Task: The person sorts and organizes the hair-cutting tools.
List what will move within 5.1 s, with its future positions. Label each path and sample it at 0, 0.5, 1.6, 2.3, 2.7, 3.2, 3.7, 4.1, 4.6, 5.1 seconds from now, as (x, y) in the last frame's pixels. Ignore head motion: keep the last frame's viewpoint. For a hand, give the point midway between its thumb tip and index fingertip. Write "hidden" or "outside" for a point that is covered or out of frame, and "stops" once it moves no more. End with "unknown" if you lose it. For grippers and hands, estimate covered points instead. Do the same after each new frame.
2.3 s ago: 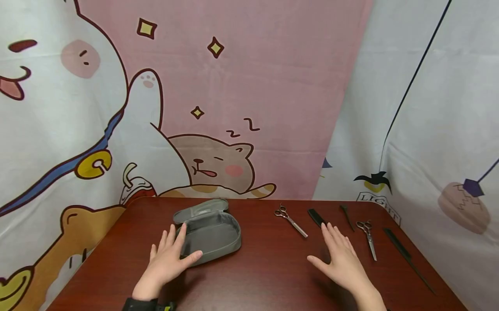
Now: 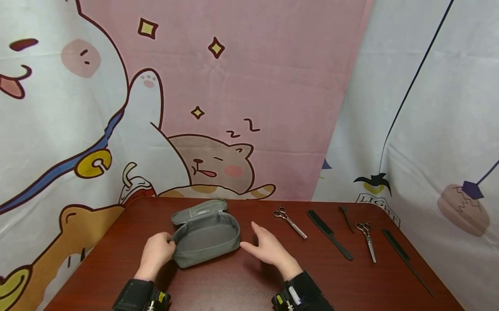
gray zippered tool case: (206, 234) (212, 238) (258, 256) (266, 259) stops
left hand: (173, 248) (178, 244) (225, 255) (232, 262) stops
right hand: (249, 234) (248, 230) (292, 254) (300, 259) (300, 254) (306, 226) (303, 225) (301, 229) (301, 233) (304, 233)

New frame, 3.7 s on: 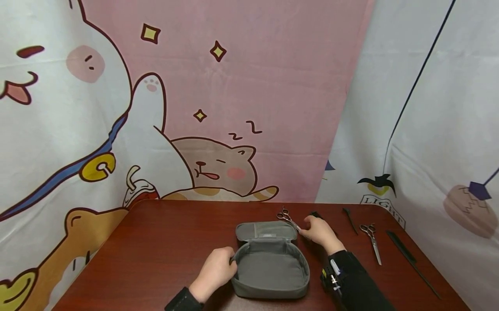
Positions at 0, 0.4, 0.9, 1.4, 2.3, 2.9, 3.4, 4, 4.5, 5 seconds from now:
silver thinning scissors: (293, 224) (294, 224) (294, 224) (295, 222) (307, 217) (301, 217) (294, 219) (284, 226) (272, 235) (268, 242)
left hand: (234, 266) (234, 265) (235, 266) (235, 265) (235, 265) (234, 265) (238, 264) (244, 231) (252, 224) (258, 232)
right hand: (306, 227) (304, 231) (305, 235) (308, 235) (315, 229) (310, 231) (304, 233) (297, 239) (287, 247) (285, 253)

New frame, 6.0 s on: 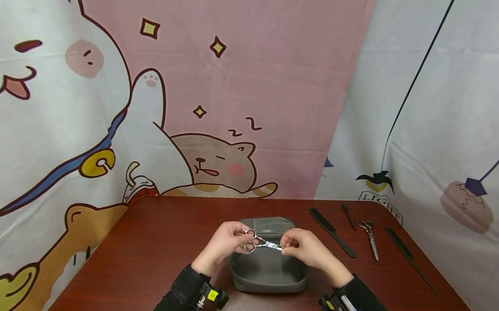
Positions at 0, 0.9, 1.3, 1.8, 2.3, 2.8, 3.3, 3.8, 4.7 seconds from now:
silver thinning scissors: (267, 244) (258, 236) (251, 233) (242, 229) (237, 230) (235, 230) (232, 227) (229, 221) (231, 216)
left hand: (258, 238) (245, 233) (237, 231) (228, 228) (223, 229) (221, 229) (218, 227) (214, 224) (216, 218)
right hand: (285, 251) (289, 224) (297, 217) (300, 217) (297, 220) (294, 225) (294, 220) (296, 216) (297, 214)

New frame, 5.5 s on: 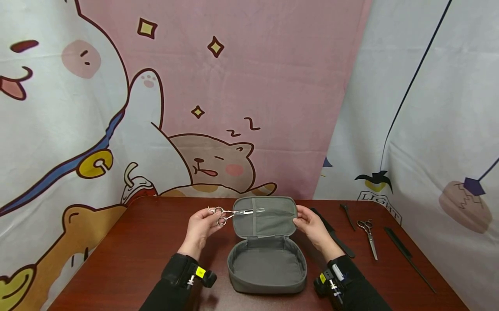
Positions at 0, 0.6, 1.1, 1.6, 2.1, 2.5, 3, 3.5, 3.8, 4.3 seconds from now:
silver thinning scissors: (238, 213) (244, 213) (251, 212) (257, 212) (261, 212) (264, 211) (263, 211) stops
left hand: (222, 214) (229, 212) (235, 212) (238, 210) (243, 210) (243, 208) (244, 210) (242, 216) (238, 228) (239, 245)

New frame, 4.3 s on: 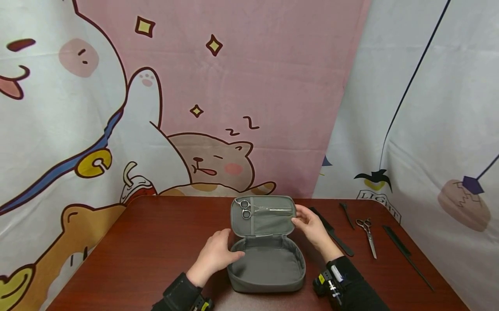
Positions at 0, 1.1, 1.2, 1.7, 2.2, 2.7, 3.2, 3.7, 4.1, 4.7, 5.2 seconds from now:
left hand: (239, 244) (235, 256) stops
right hand: (294, 214) (294, 215) (294, 215) (293, 219) (293, 225) (294, 226) (307, 222) (334, 218) (352, 219) (365, 223) (372, 228)

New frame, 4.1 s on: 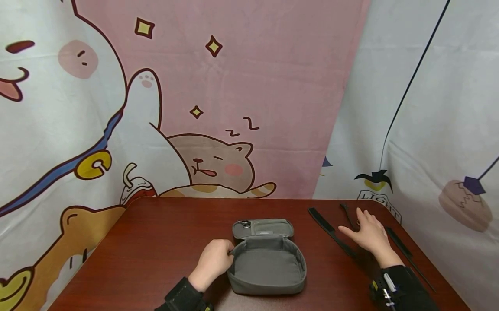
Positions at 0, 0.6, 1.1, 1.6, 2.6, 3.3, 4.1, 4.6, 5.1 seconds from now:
right hand: (353, 219) (366, 224) (373, 229) (375, 236) (374, 246) stops

